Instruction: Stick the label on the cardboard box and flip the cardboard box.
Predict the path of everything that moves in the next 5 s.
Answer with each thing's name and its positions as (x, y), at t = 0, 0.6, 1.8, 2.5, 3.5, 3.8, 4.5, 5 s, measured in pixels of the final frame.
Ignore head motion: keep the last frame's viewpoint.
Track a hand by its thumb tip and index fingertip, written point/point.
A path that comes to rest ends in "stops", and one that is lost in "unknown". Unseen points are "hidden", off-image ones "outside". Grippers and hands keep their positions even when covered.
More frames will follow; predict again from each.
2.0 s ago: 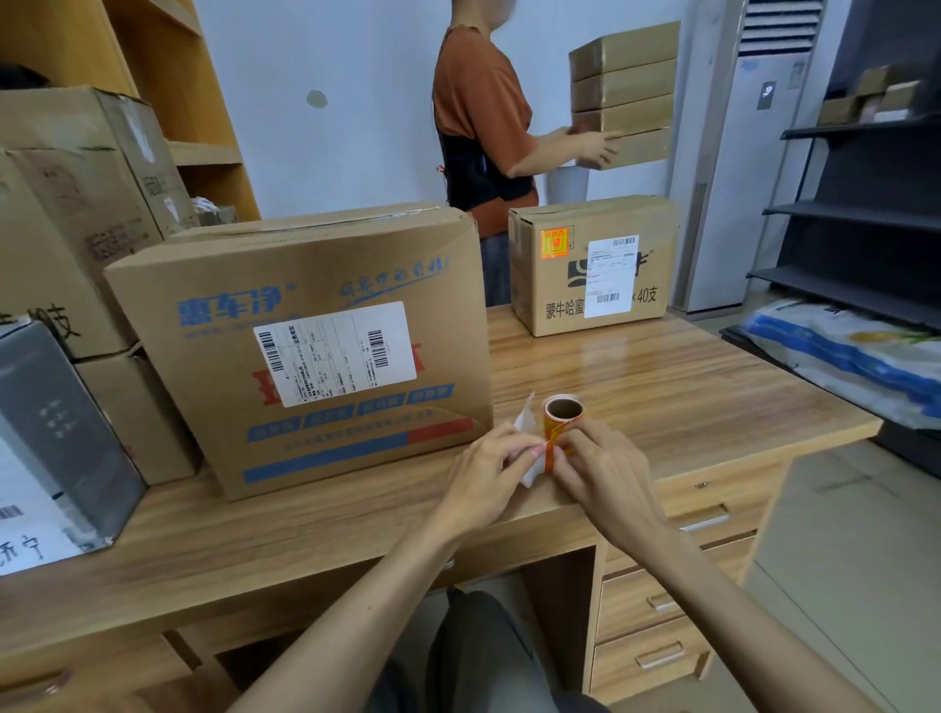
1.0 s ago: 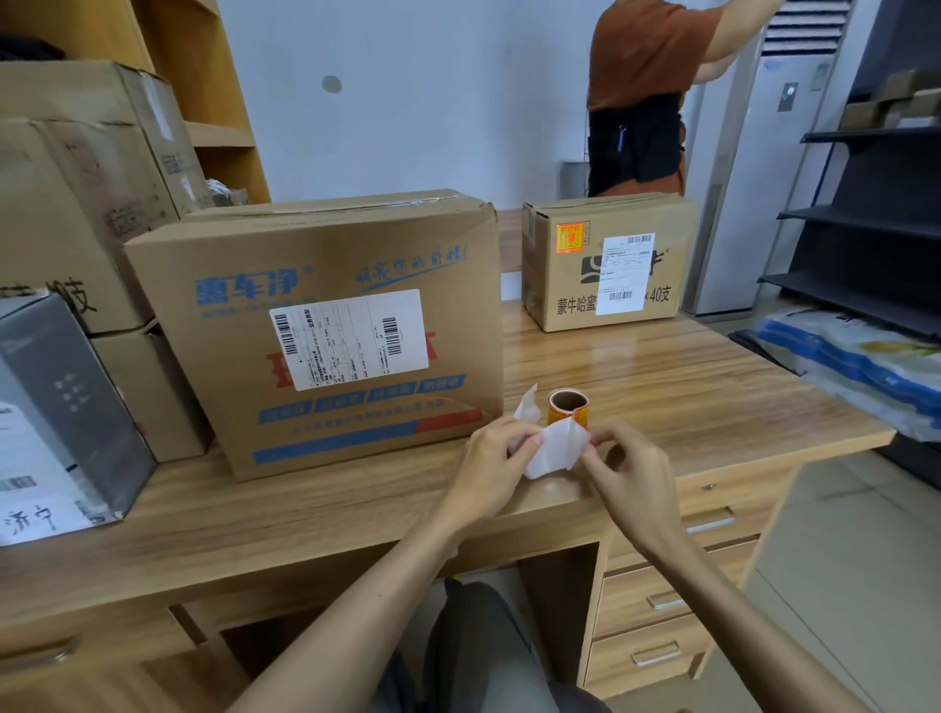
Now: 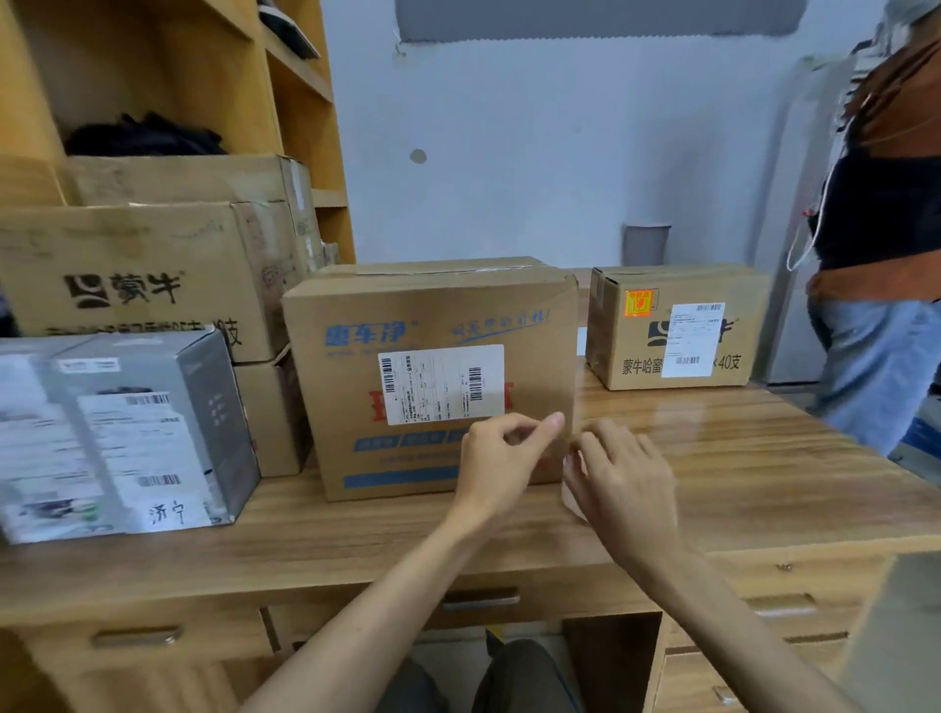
large cardboard box with blue and red print: (434, 379) (434, 379) (434, 379) (434, 379) (460, 370) (464, 371) (464, 370) (456, 385)
orange fragile label: (582, 441) (403, 379) (320, 327) (321, 320) (352, 329) (353, 329) (352, 328) (401, 341)
left hand: (558, 415)/(558, 438) (386, 383)/(392, 386) (311, 323)/(309, 333) (311, 316)/(301, 273) (332, 306)/(325, 306) (339, 328)/(325, 303) (333, 320)/(323, 291) (351, 331)/(371, 305)
right hand: (581, 446)/(587, 458) (436, 381)/(439, 393) (341, 323)/(348, 328) (338, 322)/(362, 293) (369, 298)/(387, 295) (372, 321)/(391, 294) (370, 322)/(391, 294) (382, 318)/(419, 302)

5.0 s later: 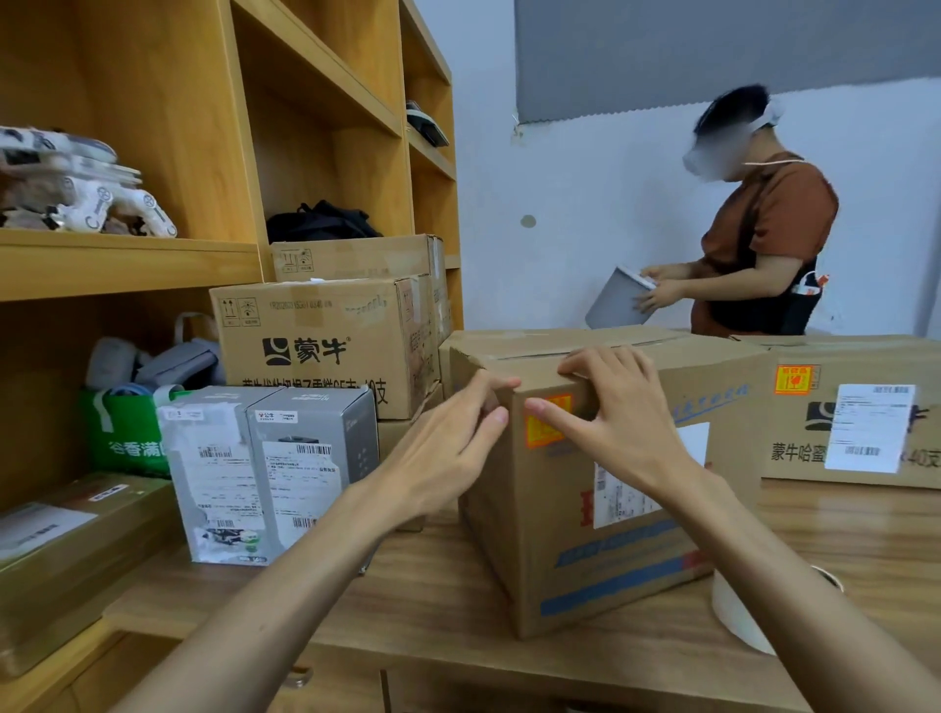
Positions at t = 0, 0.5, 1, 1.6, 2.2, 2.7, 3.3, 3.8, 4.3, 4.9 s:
large cardboard box with blue and red print: (606, 470) (611, 479) (567, 493) (611, 478) stops
roll of orange labels with white backing: (801, 600) (801, 600) (801, 600) (801, 600) (801, 600) (822, 604) (865, 634) (868, 626) (865, 623) (859, 615)
orange fragile label: (547, 419) (569, 426) hidden hidden hidden hidden hidden hidden hidden hidden
left hand: (501, 407)/(519, 382) (459, 392)/(481, 345) (487, 405)/(493, 373) (532, 401)/(535, 360) (782, 589)/(793, 556) (790, 612)/(817, 612) (796, 616)/(801, 636) (797, 627)/(810, 640) stops
right hand: (533, 397)/(562, 379) (524, 426)/(577, 399) (663, 426)/(653, 373) (713, 408)/(699, 366) (833, 580)/(831, 569) (855, 639)/(817, 605) (842, 636)/(854, 629) (805, 647)/(826, 652) (804, 640)/(833, 652) (821, 640)/(828, 650)

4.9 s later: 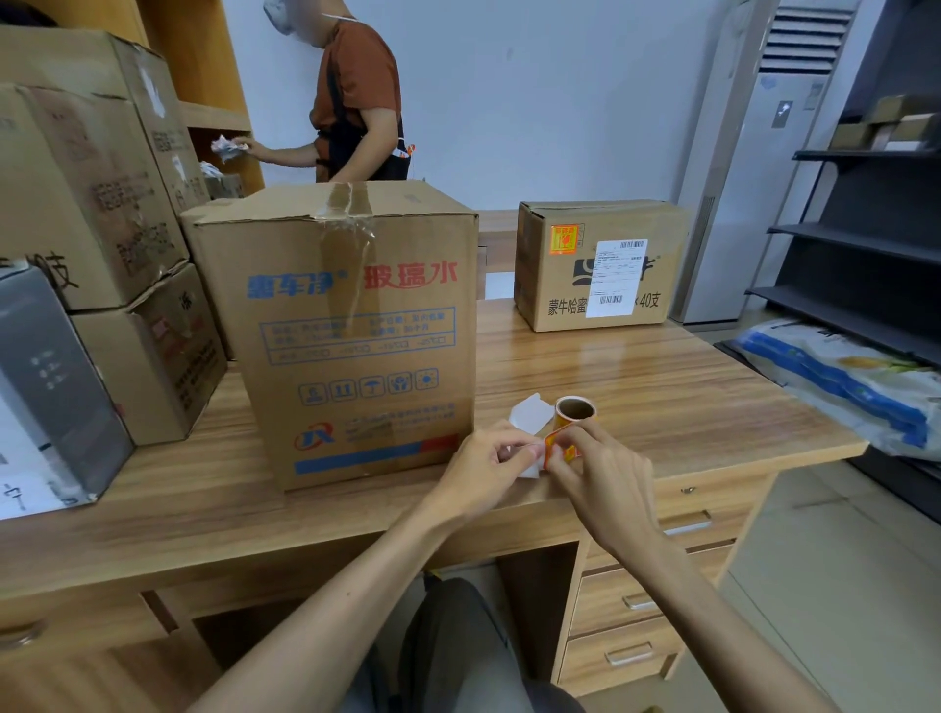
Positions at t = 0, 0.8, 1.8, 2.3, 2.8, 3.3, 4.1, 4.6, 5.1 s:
orange fragile label: (556, 448) (568, 451) (511, 372) (357, 322) (268, 296) (253, 267) (258, 260) stops
left hand: (539, 444)/(551, 447) (530, 439)/(542, 440) (494, 356)/(495, 372) (339, 309)/(345, 316) (234, 284)/(238, 287) (222, 251)/(229, 257) (233, 249)/(220, 266) (225, 229)/(224, 199) (238, 254)/(229, 214)
right hand: (552, 447)/(558, 454) (578, 444)/(581, 453) (535, 374)/(539, 386) (373, 353)/(391, 353) (294, 285)/(302, 296) (285, 267)/(299, 277) (289, 259)/(307, 268) (267, 229)/(312, 212) (274, 253)/(322, 222)

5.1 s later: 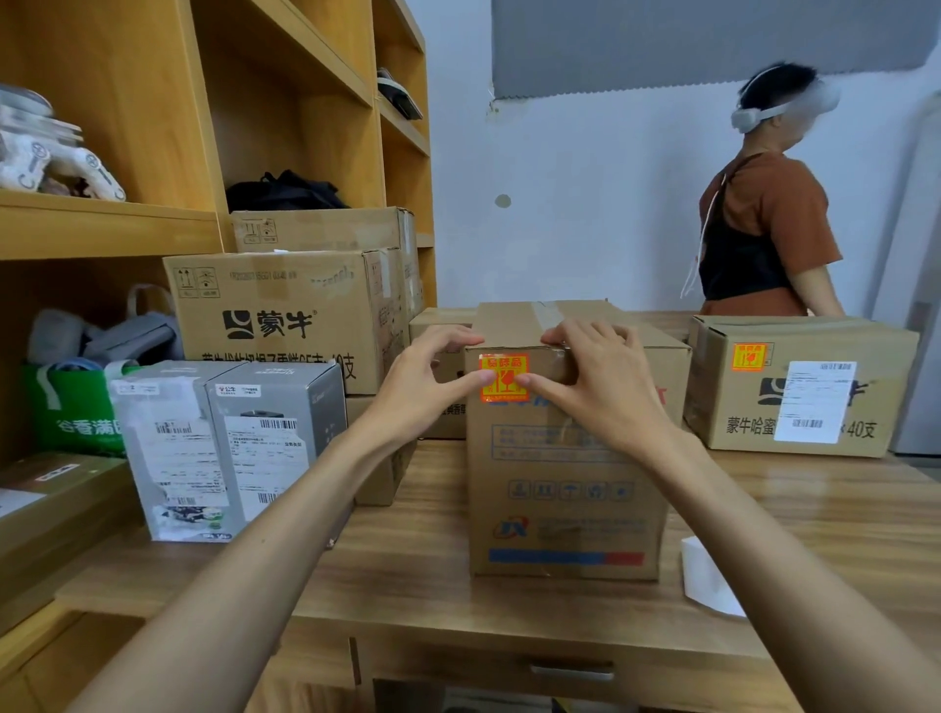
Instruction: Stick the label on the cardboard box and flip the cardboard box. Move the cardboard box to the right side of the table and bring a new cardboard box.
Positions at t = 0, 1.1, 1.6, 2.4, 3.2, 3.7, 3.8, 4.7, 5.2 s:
large cardboard box with blue and red print: (570, 441) (556, 443) (516, 460) (520, 433) (644, 351) (888, 399) (908, 408) (898, 429) (761, 385)
orange fragile label: hidden hidden hidden (493, 382) (567, 280) (809, 307) (832, 319) (832, 355) (847, 354)
orange fragile label: (503, 376) (483, 374) (404, 369) (389, 348) hidden hidden hidden hidden hidden
left hand: (488, 369)/(483, 338) (474, 391)/(465, 334) (521, 427)/(498, 343) (497, 445)/(417, 371) (579, 381)/(518, 290) (807, 406)/(740, 307) (822, 416)/(759, 320) (837, 438)/(773, 349) (666, 434)/(658, 404)
right hand: (519, 372)/(550, 347) (601, 374)/(609, 335) (527, 359)/(529, 356) (626, 392)/(658, 378) (773, 304)/(798, 282) outside outside outside (912, 426)/(929, 434)

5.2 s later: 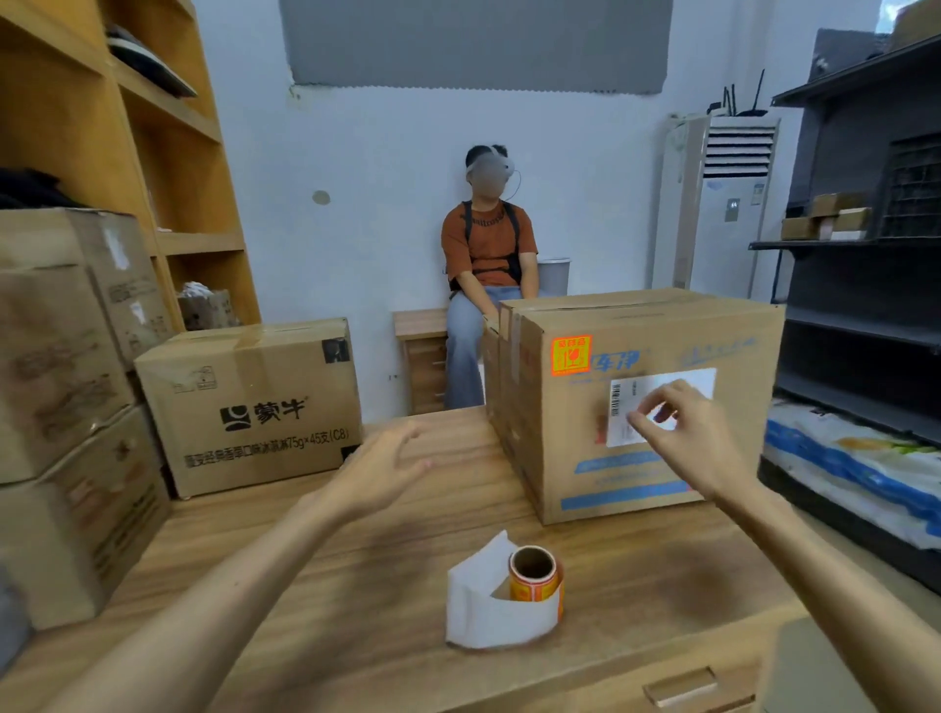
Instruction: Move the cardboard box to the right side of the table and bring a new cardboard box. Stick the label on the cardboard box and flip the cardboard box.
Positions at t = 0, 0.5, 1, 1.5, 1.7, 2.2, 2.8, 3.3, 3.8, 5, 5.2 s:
Mengniu cardboard box with black corner tape: (257, 407) (257, 407) (257, 407) (259, 401) (263, 401) (292, 432) (256, 538) (241, 544) stops
left hand: (433, 458)/(430, 424) outside/(7, 451) (141, 387)/(146, 350) (204, 373)/(182, 346) (205, 380)/(187, 348) (210, 389)/(172, 349) (134, 465)/(101, 417) (337, 527)/(347, 496) (532, 613)/(524, 596) (487, 594)/(490, 597) (493, 600)/(502, 605)
right hand: (630, 417)/(640, 423) (187, 456)/(212, 439) (235, 368)/(260, 345) (315, 357)/(341, 323) (328, 357)/(344, 336) (379, 363)/(392, 345) (392, 419)/(407, 383) (476, 485)/(482, 463) (563, 577)/(543, 574) (512, 625)/(533, 619) (501, 617)/(524, 613)

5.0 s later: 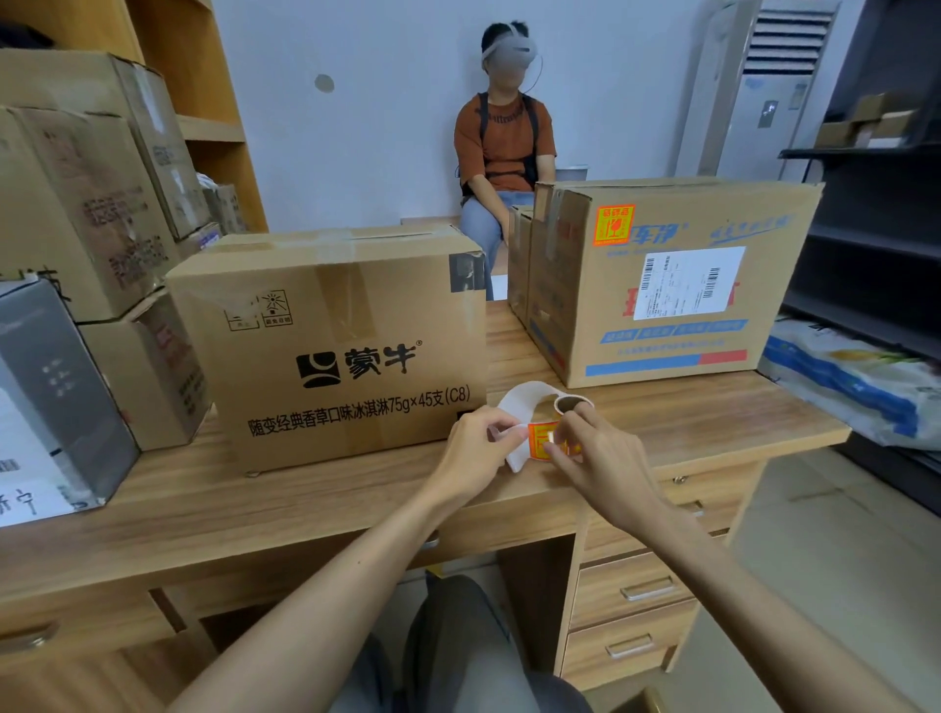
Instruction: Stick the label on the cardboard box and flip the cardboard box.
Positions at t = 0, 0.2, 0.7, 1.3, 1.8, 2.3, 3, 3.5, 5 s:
roll of orange labels with white backing: (570, 422) (570, 418) (567, 415) (566, 415) (567, 415) (564, 414) (564, 413) (564, 412) (532, 426)
orange fragile label: (544, 440) (548, 439) (547, 440) (550, 435) (549, 432) (546, 428) (547, 431) (566, 435) (280, 325)
left hand: (523, 426)/(524, 430) (530, 429)/(536, 434) (535, 432)/(546, 440) (532, 434)/(543, 444) (529, 436)/(543, 444) (529, 435)/(541, 446) (529, 433)/(546, 438) (506, 426)/(516, 435) (252, 332)/(253, 339)
right hand: (546, 446)/(564, 442) (538, 439)/(556, 438) (543, 443)/(560, 450) (538, 439)/(553, 445) (537, 442)/(554, 447) (545, 446)/(557, 451) (542, 436)/(554, 444) (582, 432)/(581, 442) (307, 328)/(323, 337)

